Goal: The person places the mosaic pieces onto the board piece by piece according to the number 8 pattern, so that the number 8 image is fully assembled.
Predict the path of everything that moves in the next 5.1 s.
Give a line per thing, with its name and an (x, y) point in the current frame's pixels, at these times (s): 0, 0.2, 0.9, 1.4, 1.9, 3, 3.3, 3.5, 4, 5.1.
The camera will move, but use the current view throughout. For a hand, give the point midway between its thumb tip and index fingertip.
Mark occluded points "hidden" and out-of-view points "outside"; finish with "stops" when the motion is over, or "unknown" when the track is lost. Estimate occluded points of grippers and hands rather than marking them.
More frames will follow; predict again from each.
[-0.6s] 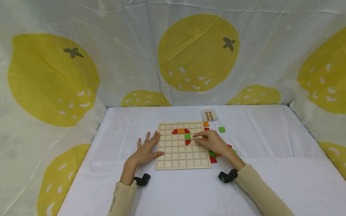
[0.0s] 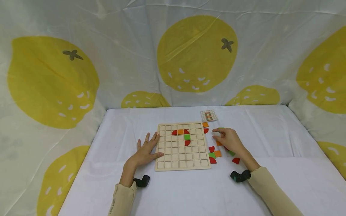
orange square tile: (205, 125) (205, 125) (205, 125) (205, 125) (206, 127) (186, 142) (183, 143) stops
right hand: (207, 135) (206, 131) (202, 125) (202, 125) (203, 128) (182, 142) (179, 144) (179, 144) (177, 144) (202, 139)

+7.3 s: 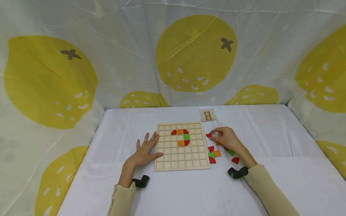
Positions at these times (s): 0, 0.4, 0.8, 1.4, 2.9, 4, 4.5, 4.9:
red quarter-circle tile: (209, 136) (196, 137) (178, 143) (176, 143) stops
right hand: (205, 136) (192, 139) (173, 145) (172, 144) (180, 141) (217, 131) (215, 134) (213, 133)

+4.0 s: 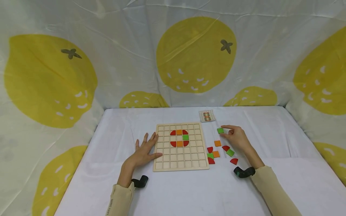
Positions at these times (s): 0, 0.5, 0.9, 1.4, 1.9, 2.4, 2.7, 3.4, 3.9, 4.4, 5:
green square tile: (221, 131) (217, 133) (215, 132) (193, 137) (178, 137) (175, 137) stops
right hand: (216, 131) (214, 134) (212, 134) (189, 137) (174, 138) (171, 138) (171, 138) (168, 138) (183, 138) (208, 141) (221, 147)

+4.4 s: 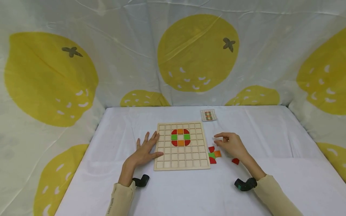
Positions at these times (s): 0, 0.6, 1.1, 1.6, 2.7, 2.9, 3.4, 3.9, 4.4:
red quarter-circle tile: (227, 147) (227, 147) (227, 145) (227, 144) (204, 146) (196, 147) (189, 148) stops
right hand: (210, 140) (223, 147) (223, 146) (223, 146) (199, 149) (191, 149) (183, 149) (183, 150) (187, 148)

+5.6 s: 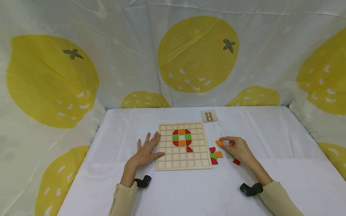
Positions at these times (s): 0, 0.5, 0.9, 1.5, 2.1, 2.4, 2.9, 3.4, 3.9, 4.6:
orange square tile: (220, 143) (220, 145) (220, 144) (207, 144) (188, 149) (184, 150) stops
right hand: (216, 144) (219, 145) (218, 146) (203, 146) (184, 150) (179, 151) stops

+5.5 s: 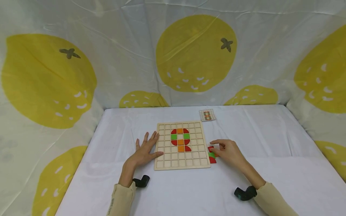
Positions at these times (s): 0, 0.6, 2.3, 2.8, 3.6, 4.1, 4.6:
red quarter-circle tile: (210, 148) (210, 148) (210, 145) (203, 143) (175, 149) stops
right hand: (205, 148) (205, 149) (206, 147) (198, 144) (170, 150) stops

